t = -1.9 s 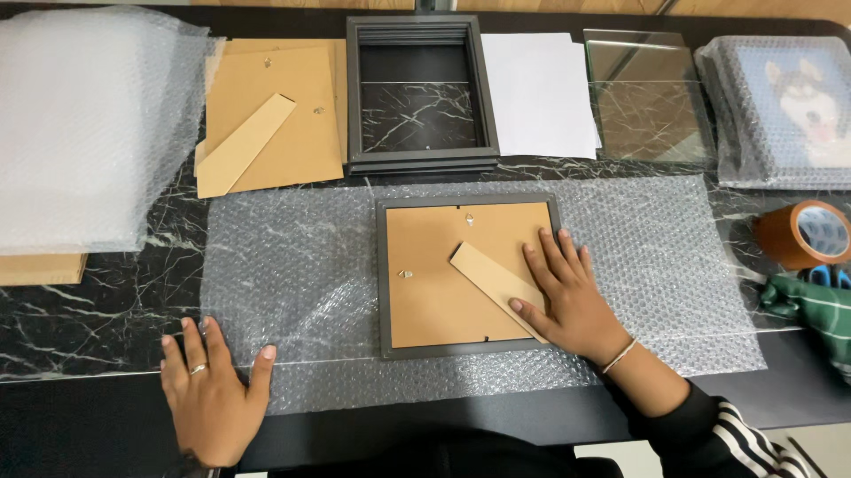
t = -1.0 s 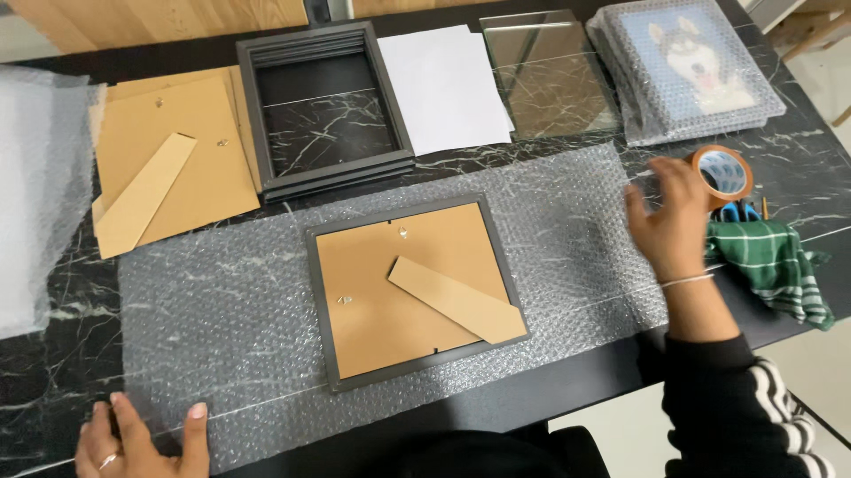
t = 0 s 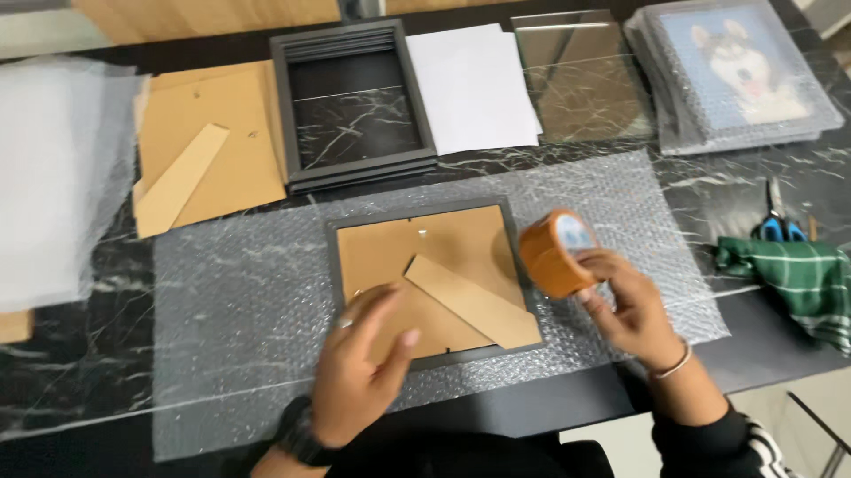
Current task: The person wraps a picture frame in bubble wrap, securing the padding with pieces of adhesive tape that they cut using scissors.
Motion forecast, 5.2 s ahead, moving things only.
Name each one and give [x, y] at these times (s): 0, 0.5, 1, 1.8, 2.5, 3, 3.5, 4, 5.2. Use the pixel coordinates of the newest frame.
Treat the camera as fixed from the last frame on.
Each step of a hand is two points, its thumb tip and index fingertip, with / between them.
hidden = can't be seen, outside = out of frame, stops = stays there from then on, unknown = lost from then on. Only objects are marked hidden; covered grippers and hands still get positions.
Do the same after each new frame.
orange-brown tape roll: [558, 252] [455, 317] [439, 330] [442, 335] [436, 330] [447, 293] [435, 293] [430, 299] [466, 271]
left hand: [410, 332]/[402, 293] [416, 335]/[411, 286] [401, 324]/[415, 296] [398, 325]/[400, 332] [394, 321]/[398, 332] [400, 305]/[395, 308] [427, 303]/[420, 275] [406, 301]/[413, 302] [412, 282]/[405, 259]
right hand: [582, 294]/[575, 274] [499, 351]/[487, 339] [494, 363]/[484, 349] [499, 351]/[487, 345] [492, 348]/[478, 339] [493, 309]/[485, 300] [475, 332]/[474, 314] [465, 342]/[468, 325] [477, 287]/[485, 272]

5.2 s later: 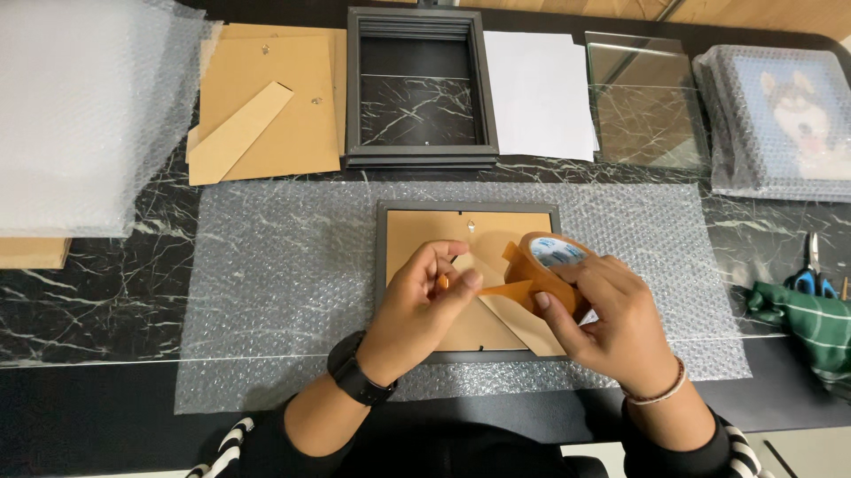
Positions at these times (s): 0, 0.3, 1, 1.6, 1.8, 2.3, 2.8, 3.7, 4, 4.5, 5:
orange-brown tape roll: [549, 274] [549, 280] [551, 289] [590, 293] [578, 296] [544, 290] [540, 299] [538, 300] [548, 294] [536, 294] [432, 268]
left hand: [478, 276]/[466, 252] [498, 284]/[496, 254] [476, 248]/[481, 257] [462, 277]/[440, 268] [448, 282]/[433, 269] [453, 268]/[438, 289] [454, 286]/[451, 306] [439, 290]/[456, 267] [230, 262]/[211, 238] [63, 289]/[54, 304] [149, 280]/[130, 280]
right hand: [541, 291]/[550, 278] [543, 312]/[542, 293] [544, 294]/[552, 275] [585, 301]/[583, 289] [577, 308]/[577, 293] [549, 304]/[549, 293] [545, 309]/[541, 295] [542, 312]/[539, 298] [554, 308]/[550, 289] [542, 302]/[540, 289] [442, 273]/[438, 260]

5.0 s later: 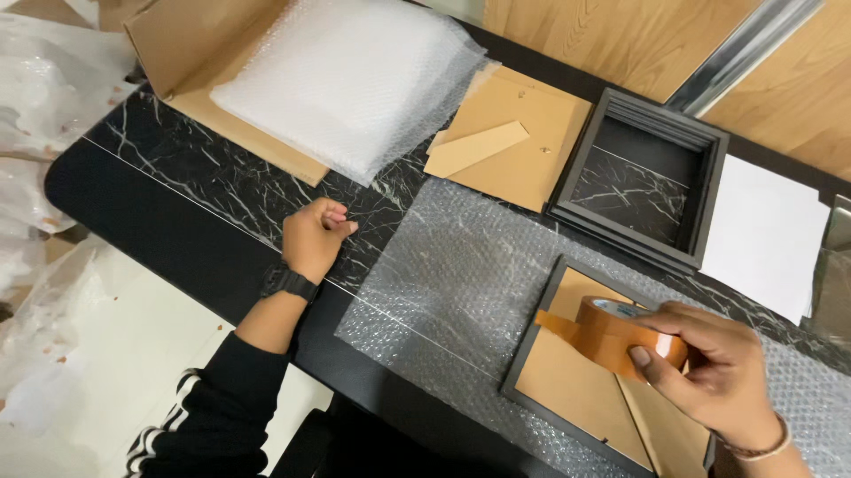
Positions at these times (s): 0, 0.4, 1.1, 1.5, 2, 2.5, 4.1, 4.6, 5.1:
orange-brown tape roll: [625, 337] [619, 323] [650, 334] [679, 356] [683, 356] [673, 363] [691, 370] [709, 377] [721, 388]
left hand: [355, 223]/[344, 216] [313, 212]/[325, 179] [312, 195]/[329, 169] [341, 181]/[347, 172] [251, 177]/[249, 158] [227, 202]/[245, 185] unknown
right hand: [637, 346]/[633, 333] [625, 328]/[617, 315] [656, 336]/[650, 327] [686, 360]/[678, 349] [689, 360]/[682, 351] [688, 369]/[688, 362] [700, 373]/[693, 362] [719, 380]/[712, 369] [737, 394]/[726, 382]

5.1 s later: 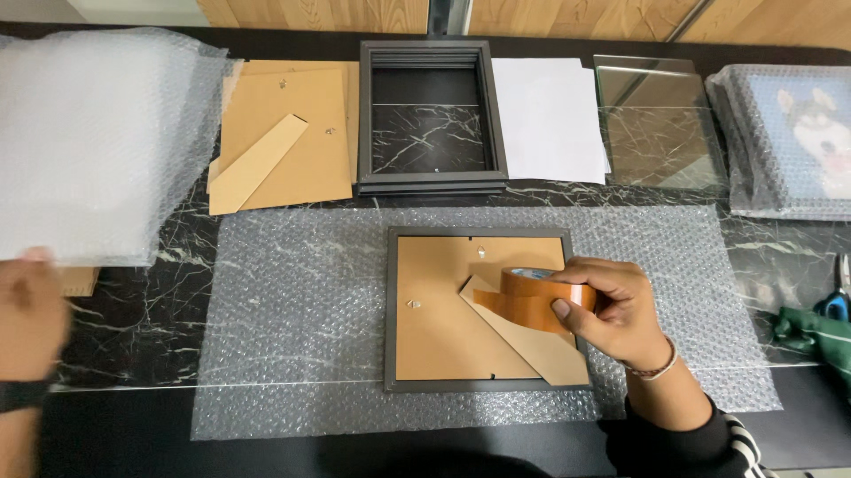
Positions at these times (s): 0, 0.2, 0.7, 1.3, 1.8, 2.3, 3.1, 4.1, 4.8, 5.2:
orange-brown tape roll: [545, 299] [547, 303] [589, 305] [735, 332] [743, 356] [736, 360] stops
blue-handled scissors: [840, 295] [840, 295] [840, 295] [840, 295] [840, 295] [845, 283] [835, 265] [800, 311] [776, 303] [772, 299]
left hand: [95, 254]/[92, 266] [357, 299]/[365, 264] [533, 302]/[523, 308] [694, 306]/[644, 289] [782, 362]/[712, 270] [745, 363]/[709, 269] [733, 355]/[718, 262] [710, 357]/[751, 268] [706, 360]/[740, 262] [711, 362]/[736, 259]
right hand: [556, 298]/[547, 290] [562, 304]/[552, 294] [602, 310]/[600, 300] [727, 322]/[732, 313] [756, 336]/[752, 314] [831, 300]/outside [830, 287]/outside [821, 355]/[817, 321] [799, 327]/[790, 317] [791, 324]/[783, 313]

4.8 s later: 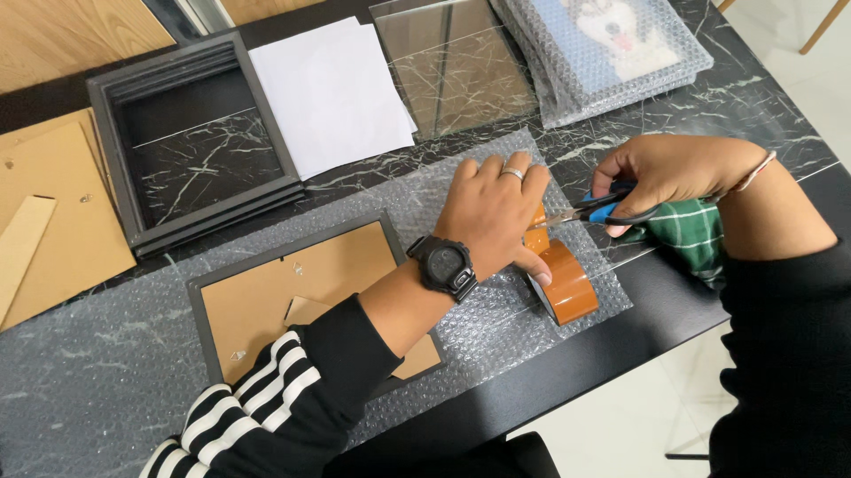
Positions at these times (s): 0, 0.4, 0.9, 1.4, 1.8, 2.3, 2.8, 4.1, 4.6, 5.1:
orange-brown tape roll: [562, 283] [563, 283] [564, 280] [565, 278] [626, 164] [632, 153] stops
blue-handled scissors: [588, 211] [584, 209] [602, 178] [611, 254] [680, 116] [687, 95] [594, 182] [570, 247] stops
short strip of orange tape: hidden hidden [539, 184] [519, 194] [375, 239] [265, 314] [407, 251] [450, 240] [260, 309] [256, 318]
left hand: [540, 294]/[524, 191] [544, 294]/[517, 190] [556, 289]/[515, 179] [561, 270]/[505, 193] [408, 285]/[374, 243] [276, 336]/[277, 323] [389, 253]/[400, 262] [447, 234]/[441, 252] [235, 314]/[246, 303] [159, 387]/[149, 344]
right hand: [614, 227]/[605, 220] [607, 227]/[600, 218] [600, 204]/[616, 194] [568, 282]/[597, 255] [642, 154]/[670, 134] [658, 133]/[675, 117] [595, 207]/[616, 200] [463, 245]/[453, 243] [277, 300]/[281, 303] [266, 323]/[274, 318]

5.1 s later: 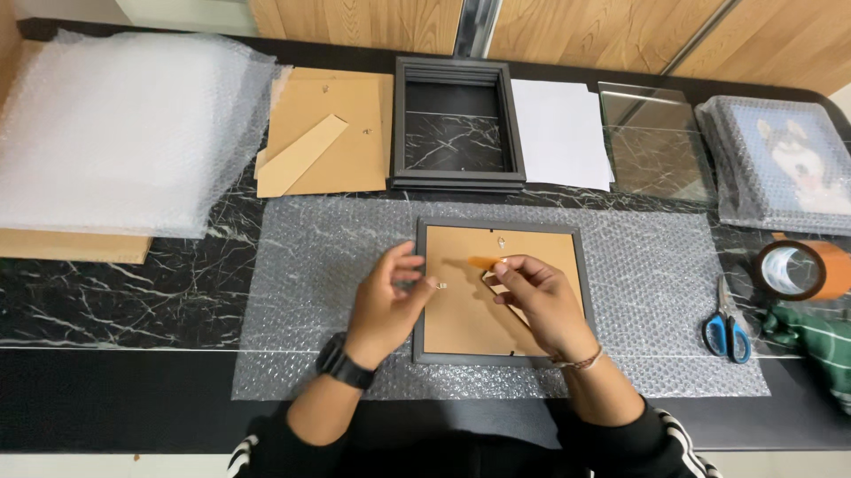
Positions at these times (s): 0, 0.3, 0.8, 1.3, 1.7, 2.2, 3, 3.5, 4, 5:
blue-handled scissors: [723, 324] [723, 324] [723, 324] [723, 324] [723, 324] [742, 312] [806, 331] stops
long bubble wrap sheet: [495, 299] [496, 306] [491, 300] [541, 294] [529, 305] [507, 304] [514, 311] [515, 311] [529, 301] [484, 306]
short strip of orange tape: [484, 263] [543, 277] [555, 276] [655, 274] [698, 285] [759, 297] [743, 291] [770, 292] [806, 234] hidden
left hand: [433, 275]/[402, 247] [291, 322]/[230, 324] [301, 319]/[276, 328] [546, 305]/[542, 279] [566, 328]/[563, 323] [566, 370]/[578, 329] [589, 359]/[593, 316] [586, 353]/[590, 316] [600, 363]/[600, 329] [450, 263]/[442, 259]
right hand: [497, 269]/[492, 269] [551, 280]/[555, 284] [554, 283]/[564, 284] [648, 282]/[658, 280] [677, 306]/[696, 287] [705, 330]/[760, 307] [677, 315]/[743, 299] [694, 308]/[770, 293] [733, 276]/[792, 254] [477, 309]/[506, 266]

